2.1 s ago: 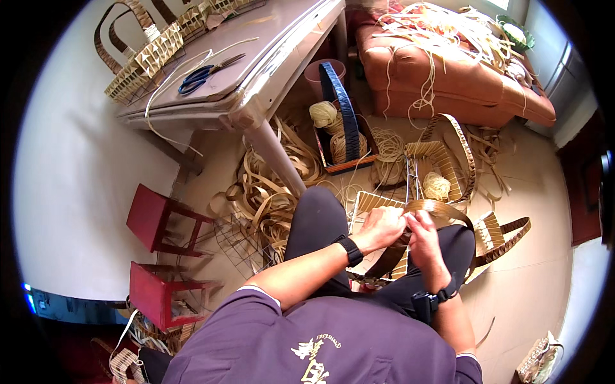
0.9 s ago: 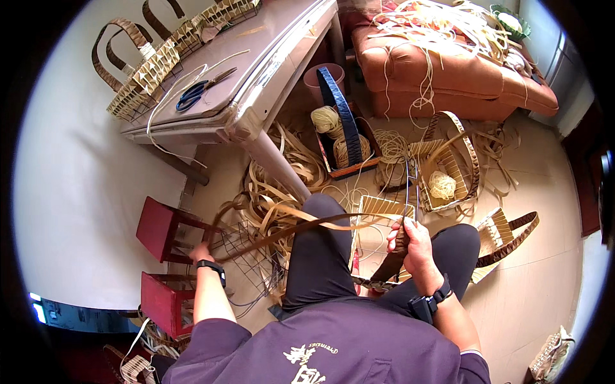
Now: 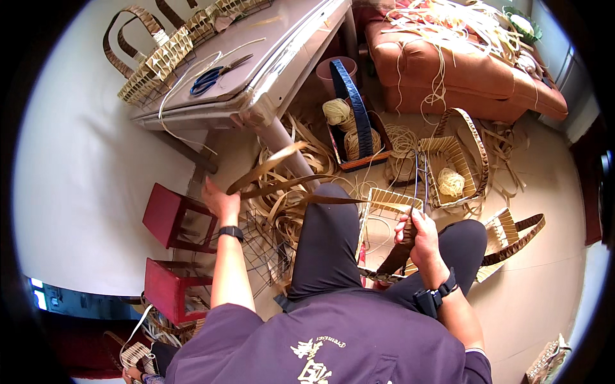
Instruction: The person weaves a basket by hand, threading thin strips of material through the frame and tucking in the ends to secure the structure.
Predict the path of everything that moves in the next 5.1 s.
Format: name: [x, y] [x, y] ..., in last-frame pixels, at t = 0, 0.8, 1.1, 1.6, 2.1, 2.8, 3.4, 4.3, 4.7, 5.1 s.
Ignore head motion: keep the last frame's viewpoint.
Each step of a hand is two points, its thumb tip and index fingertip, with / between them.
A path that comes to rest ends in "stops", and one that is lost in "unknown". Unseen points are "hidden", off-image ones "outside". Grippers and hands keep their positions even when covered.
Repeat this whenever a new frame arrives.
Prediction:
long flat brown weaving strip: [274, 163] [363, 181] [366, 177] [373, 169] [462, 215] [475, 232] [480, 209] [469, 193] [384, 177] [308, 218]
left hand: [240, 195]/[222, 189] [427, 212]/[413, 219] [417, 211]/[407, 211] [409, 211]/[406, 217] [416, 215]/[418, 230] [422, 217]/[423, 231] [425, 225]/[424, 234] [420, 213]/[425, 188] [352, 188]/[353, 179] [192, 234]/[190, 236]
right hand: [422, 213]/[413, 219] [418, 211]/[414, 214] [423, 209]/[411, 215] [428, 206]/[415, 189] [527, 248]/[525, 241] [542, 243]/[540, 241] [456, 191]/[456, 207] [425, 202]/[416, 209] [428, 209]/[419, 217] [414, 203]/[404, 212]

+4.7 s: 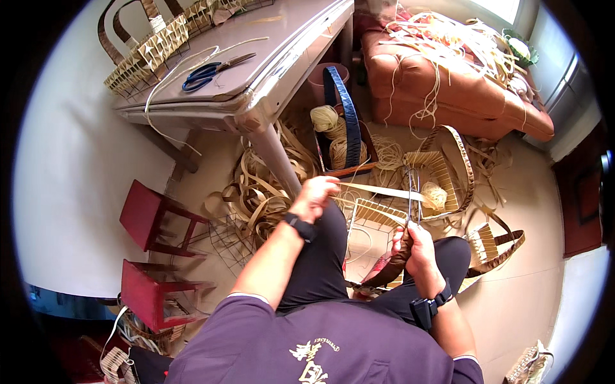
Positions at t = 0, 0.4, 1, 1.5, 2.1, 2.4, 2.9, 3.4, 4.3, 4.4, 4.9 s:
long flat brown weaving strip: [377, 190] [293, 224] [391, 196] [327, 214] [360, 188] [349, 182] [349, 185] [447, 231] [457, 234] [457, 232] [445, 210]
left hand: [344, 199]/[345, 190] [176, 231]/[174, 233] [370, 201]/[377, 197] [392, 233]/[390, 248] [404, 213]/[403, 211] [409, 226]/[409, 237] [409, 231]/[412, 242] [410, 230]/[412, 244] [418, 235]/[419, 249] [419, 240]/[418, 250] [410, 231]/[410, 241]
right hand: [418, 225]/[409, 233] [406, 219]/[395, 227] [418, 223]/[407, 229] [412, 221]/[400, 228] [415, 228]/[400, 236] [411, 230]/[403, 237] [422, 230]/[411, 216] [513, 269]/[510, 261] [437, 225]/[432, 238] [437, 222]/[434, 237] [416, 223]/[408, 225]

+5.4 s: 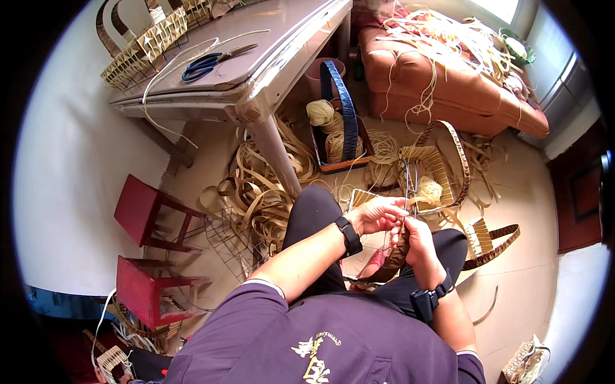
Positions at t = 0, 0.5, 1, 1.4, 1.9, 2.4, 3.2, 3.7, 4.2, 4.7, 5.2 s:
wire-frame basket with brown wrapped handle: [382, 246] [371, 241] [378, 241] [384, 251] [381, 247] [380, 249] [384, 243] [380, 243] [377, 244] [378, 248] [377, 250]
long flat brown weaving strip: [423, 201] [275, 208] [301, 225] [352, 190] [354, 188] [353, 197] [461, 275] [457, 285] [445, 223] [438, 226] [438, 219]
left hand: [410, 219]/[413, 209] [183, 218]/[184, 219] [370, 244]/[371, 253] [423, 231]/[413, 243] [410, 235]/[412, 247] [402, 238]/[407, 245] [401, 251]/[406, 268] [405, 250]/[411, 263] [420, 257]/[417, 264] [405, 247]/[399, 256] [409, 242]/[419, 224]
right hand: [413, 219]/[405, 224] [415, 220]/[402, 229] [413, 227]/[403, 236] [415, 234]/[404, 240] [406, 246]/[401, 260] [415, 232]/[403, 223] [517, 296]/[514, 291] [509, 274]/[498, 279] [431, 228]/[426, 243] [413, 235]/[402, 232] [411, 235]/[402, 244]

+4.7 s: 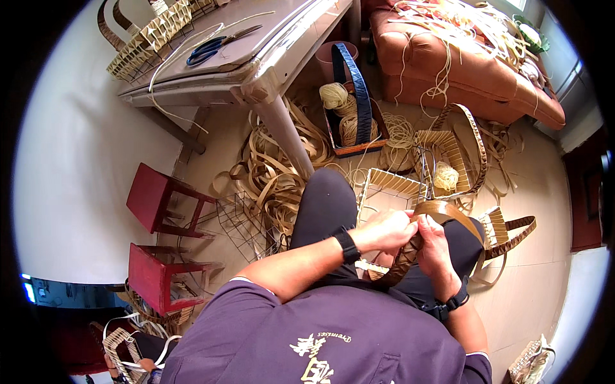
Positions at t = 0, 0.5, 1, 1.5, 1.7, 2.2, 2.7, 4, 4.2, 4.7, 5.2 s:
long flat brown weaving strip: [454, 211] [453, 204] [352, 183] [337, 213] [325, 215] [354, 178] [359, 179] [483, 271] [489, 266] [476, 226] [467, 195]
left hand: [420, 233]/[413, 241] [424, 227]/[434, 208] [242, 176]/[240, 180] [311, 201]/[316, 211] [400, 216]/[395, 229] [421, 216]/[412, 217] [420, 217]/[414, 216] [424, 228]/[428, 247] [424, 226]/[430, 246] [424, 220]/[430, 242] [425, 221]/[429, 238]
right hand: [428, 220]/[417, 217] [425, 220]/[416, 229] [430, 221]/[415, 234] [428, 219]/[415, 232] [425, 219]/[412, 230] [429, 215]/[411, 229] [437, 217]/[432, 198] [539, 293]/[536, 287] [534, 287]/[527, 285] [449, 218]/[442, 228] [435, 210]/[435, 211]

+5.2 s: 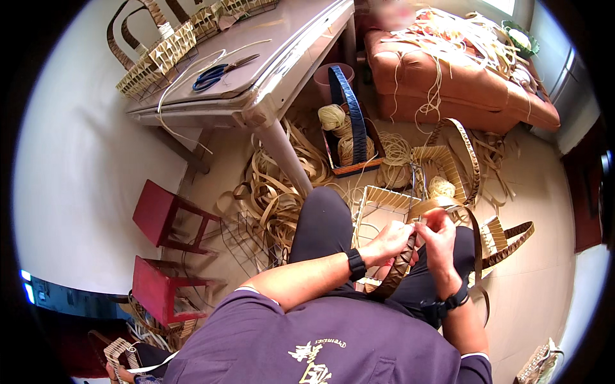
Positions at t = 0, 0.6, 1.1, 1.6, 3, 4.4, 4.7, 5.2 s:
long flat brown weaving strip: [456, 206] [453, 213] [452, 212] [433, 228] [396, 210] [436, 237] [426, 225] [331, 216]
left hand: [417, 234]/[422, 250] [412, 237]/[425, 216] [415, 237]/[425, 223] [408, 226]/[408, 213] [379, 210]/[378, 209] [407, 235]/[417, 218] [405, 227]/[404, 222] [328, 218]/[328, 213]
right hand: [425, 222]/[426, 223] [418, 229]/[410, 229] [419, 232]/[408, 238] [424, 229]/[413, 236] [419, 230]/[407, 236] stops

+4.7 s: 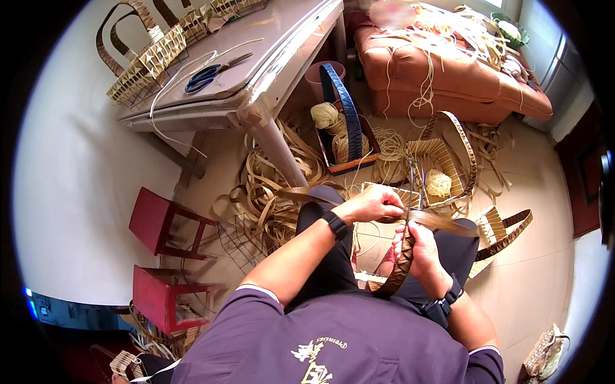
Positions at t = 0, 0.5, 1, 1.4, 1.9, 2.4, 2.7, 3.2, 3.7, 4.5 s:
long flat brown weaving strip: [428, 220] [331, 215] [325, 192] [378, 171] [380, 176] [396, 178] [392, 182] [387, 186] [386, 183] [387, 195]
left hand: [407, 222]/[405, 218] [328, 216]/[328, 211] [394, 216]/[397, 231] [421, 215]/[415, 227] [415, 222]/[406, 229] [411, 225]/[402, 231] [408, 221]/[400, 228] [411, 221]/[410, 213] [409, 221]/[407, 189] [410, 216]/[410, 200]
right hand: [419, 225]/[407, 234] [418, 224]/[405, 233] [417, 224]/[406, 232] [418, 223]/[405, 233] [415, 228]/[401, 237] [412, 227]/[399, 235] [419, 229]/[414, 227] [422, 217]/[409, 206] [418, 217]/[407, 207] [440, 226]/[429, 223]

